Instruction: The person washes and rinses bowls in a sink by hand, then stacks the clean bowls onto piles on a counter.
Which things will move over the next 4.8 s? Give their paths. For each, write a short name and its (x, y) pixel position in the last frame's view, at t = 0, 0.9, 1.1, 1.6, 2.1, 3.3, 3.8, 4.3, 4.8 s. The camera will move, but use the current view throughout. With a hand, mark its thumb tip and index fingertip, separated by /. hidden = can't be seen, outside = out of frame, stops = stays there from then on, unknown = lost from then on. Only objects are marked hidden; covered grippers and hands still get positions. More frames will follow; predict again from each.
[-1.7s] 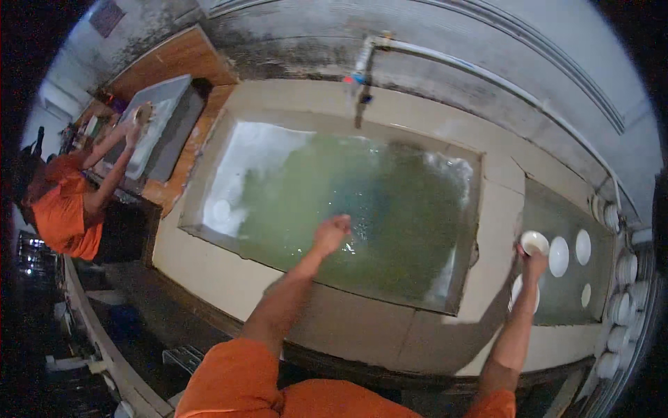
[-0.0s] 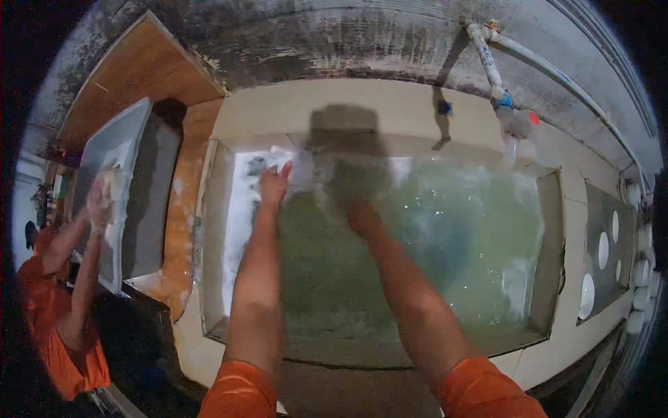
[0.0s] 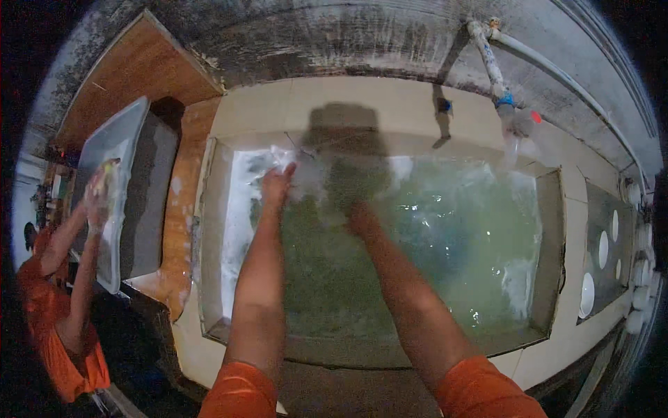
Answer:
white bowl: hidden hidden hidden (428, 249) (602, 250) hidden hidden hidden hidden
beige bowl: hidden hidden hidden hidden (495, 324) (439, 271) (493, 260) (491, 263) (577, 256)
left hand: (288, 165)/(280, 173) (311, 262)/(302, 257) (348, 262)/(341, 258) (445, 262)/(436, 254) (591, 257)/(586, 230) (360, 234)/(351, 223) (337, 210)/(329, 204) (452, 253)/(446, 251) (515, 272)/(508, 269)
right hand: (339, 217)/(348, 212) (359, 267)/(364, 255) (368, 272)/(374, 259) (429, 275)/(442, 261) (584, 244)/(587, 247) (439, 260)/(437, 259) (494, 265)/(497, 261) (489, 258)/(497, 241) (571, 256)/(579, 245)

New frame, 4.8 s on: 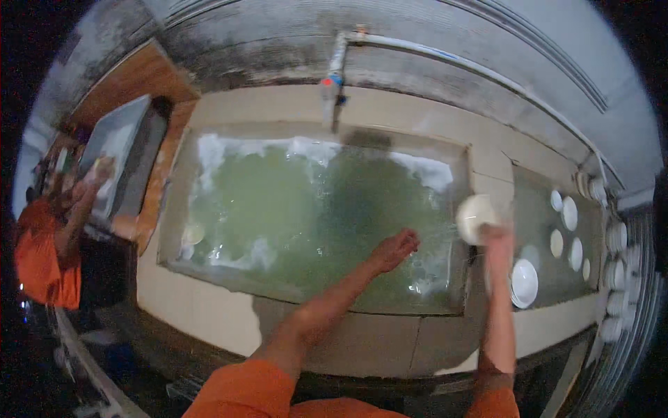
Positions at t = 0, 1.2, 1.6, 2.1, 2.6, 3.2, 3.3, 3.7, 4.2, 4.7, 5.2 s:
small white dish: hidden hidden hidden hidden (238, 182) (238, 182) (258, 205) (287, 214) (331, 227) (398, 232) (496, 211)
small cream bowl: hidden hidden hidden (365, 215) hidden hidden hidden hidden (405, 279) (518, 312) (548, 304)
left hand: (413, 240)/(411, 239) (243, 264)/(247, 254) (280, 241)/(284, 232) (240, 204)/(238, 199) (228, 177)/(223, 176) (240, 172)/(249, 175) (244, 181)/(251, 182) (305, 244)/(303, 236) (346, 243)/(346, 249) (426, 260)/(428, 262) (524, 241)/(517, 235)
right hand: (490, 231)/(503, 221) (372, 286)/(377, 279) (310, 243)/(318, 238) (370, 214)/(379, 209) (419, 270)/(426, 264) (416, 274)/(422, 269) (405, 273)/(412, 267) (358, 273)/(360, 272) (409, 290)/(413, 284) (521, 325)/(525, 317) (551, 311)/(546, 305)

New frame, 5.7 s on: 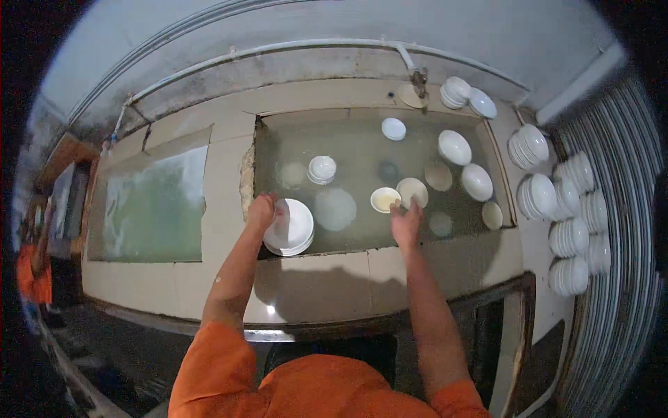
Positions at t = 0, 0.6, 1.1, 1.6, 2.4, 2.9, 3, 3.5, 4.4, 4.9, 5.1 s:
white bowl: (335, 209) (335, 209) (335, 209) (337, 215) (393, 182) (381, 221) (383, 221) (403, 167) (538, 141) hidden hidden
small cream bowl: (385, 200) (418, 184) (424, 177) stops
white bowl: (288, 224) (357, 197) (382, 211) (396, 225) (430, 172) (376, 227) (377, 226) (395, 170) (536, 144) hidden hidden
stack of white bowls: (289, 234) (289, 234) (289, 234) (289, 234) (289, 234) (289, 234) (289, 234) (289, 234) (284, 232) (315, 224) (329, 222)
left hand: (281, 209)/(278, 198) (340, 196)/(336, 192) (373, 210)/(365, 212) (328, 219)/(324, 212) (381, 183)/(380, 190) (363, 219)/(350, 224) (373, 222)/(361, 224) (392, 192)/(389, 190) (272, 223)/(265, 208) (288, 228)/(281, 218) (308, 220)/(300, 214)
right hand: (396, 207)/(406, 200) (413, 202)/(413, 190) (398, 210)/(397, 198) (408, 219)/(407, 209) (438, 166)/(435, 153) (386, 211)/(378, 223) (398, 212)/(390, 222) (413, 187)/(410, 161) (515, 151)/(523, 142) (365, 238)/(364, 225) (341, 249)/(339, 247)

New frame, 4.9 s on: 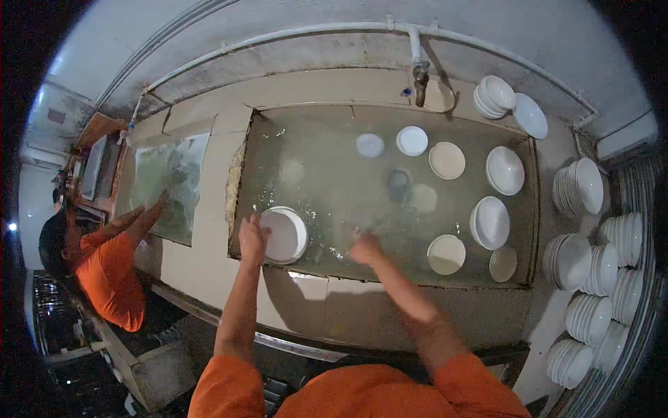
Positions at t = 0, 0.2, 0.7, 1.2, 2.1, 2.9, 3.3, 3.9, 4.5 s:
stack of white bowls: (282, 234) (292, 237) (367, 222) (395, 212) (395, 221) (384, 234) (387, 219) (404, 208) (598, 188)
white bowl: (490, 223) (490, 223) (490, 223) (490, 223) (490, 223) (490, 223) (490, 223) (490, 223) (467, 236)
left hand: (262, 231)/(257, 219) (279, 228)/(274, 219) (341, 224)/(336, 217) (383, 216)/(374, 213) (382, 219)/(378, 213) (372, 226)/(365, 223) (373, 222)/(372, 217) (397, 180)/(405, 162) (454, 225)/(437, 219)
right hand: (347, 250)/(352, 235) (317, 259)/(319, 254) (370, 240)/(373, 233) (409, 213)/(421, 192) (420, 210)/(423, 200) (415, 220)/(409, 227) (403, 222)/(411, 207) (437, 225)/(416, 191) (603, 201)/(617, 196)

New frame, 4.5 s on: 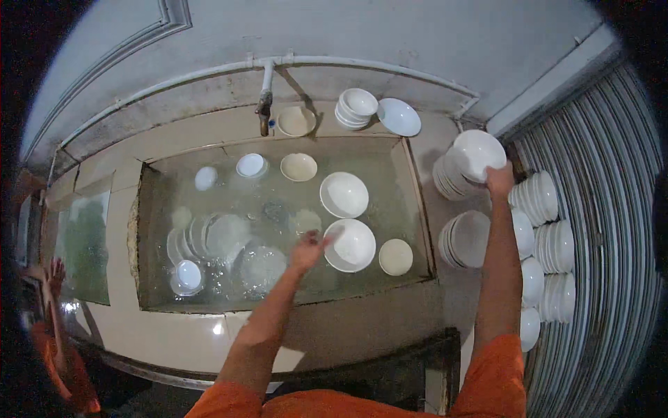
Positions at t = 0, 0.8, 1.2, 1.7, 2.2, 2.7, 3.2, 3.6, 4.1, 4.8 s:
white bowl: (349, 245) (287, 249) (267, 228) (486, 216) (455, 292) (424, 303) (444, 298) (444, 298) (444, 298) (429, 291)
white bowl: (343, 194) (343, 194) (343, 194) (343, 194) (329, 172) (318, 237) (320, 238) (310, 242) (394, 245) (443, 294)
left hand: (330, 238)/(315, 236) (269, 256)/(270, 255) (264, 230)/(266, 219) (308, 234)/(303, 225) (322, 200)/(314, 192) (297, 237)/(288, 227) (317, 254)/(318, 259) (291, 233)/(284, 227) (265, 273)/(266, 262) (250, 277)/(248, 267)
right hand: (487, 167)/(503, 158) (300, 261)/(311, 253) (300, 249)/(290, 218) (497, 239)/(511, 231) (480, 302)/(489, 290) (444, 309)/(451, 300) (387, 272)/(400, 248) (335, 242)/(318, 213) (413, 250)/(433, 234) (448, 304)/(458, 303)

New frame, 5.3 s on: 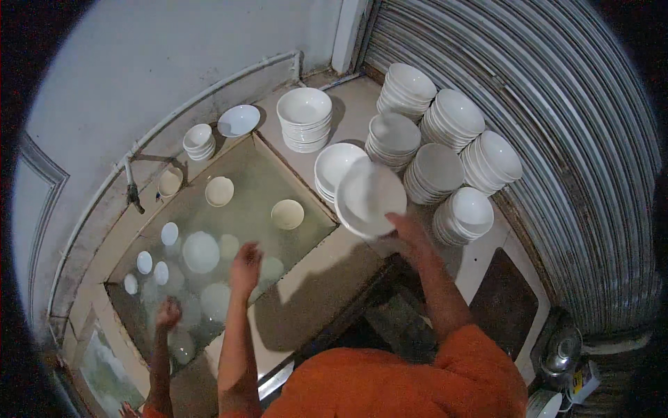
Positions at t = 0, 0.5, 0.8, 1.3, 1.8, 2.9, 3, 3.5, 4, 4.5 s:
white bowl: (371, 202) (334, 169) (337, 172) (343, 166) hidden hidden hidden hidden hidden hidden
white bowl: (371, 198) (340, 160) (346, 161) (342, 156) (329, 157) stops
white bowl: (217, 302) (217, 302) (217, 302) (217, 302) (217, 302) (226, 259) (219, 258) (252, 247) (249, 275) (217, 241)
white bowl: hidden hidden hidden hidden hidden (222, 258) (214, 257) (225, 254) (245, 272) (214, 246)
left hand: (260, 253)/(255, 243) (315, 176)/(301, 166) (325, 173)/(317, 172) (332, 185)/(322, 166) (249, 269)/(246, 266) (232, 276)/(226, 270) (223, 266)/(220, 264) (212, 261)/(207, 265) (232, 282)/(226, 277) (219, 249)/(215, 243)
right hand: (386, 216)/(391, 204) (349, 167)/(362, 160) (364, 160)/(364, 161) (365, 163)/(365, 166) (278, 267)/(265, 264) (228, 256)/(232, 246) (223, 250)/(224, 236) (252, 237)/(263, 231) (256, 271)/(260, 268) (228, 235)/(219, 218)

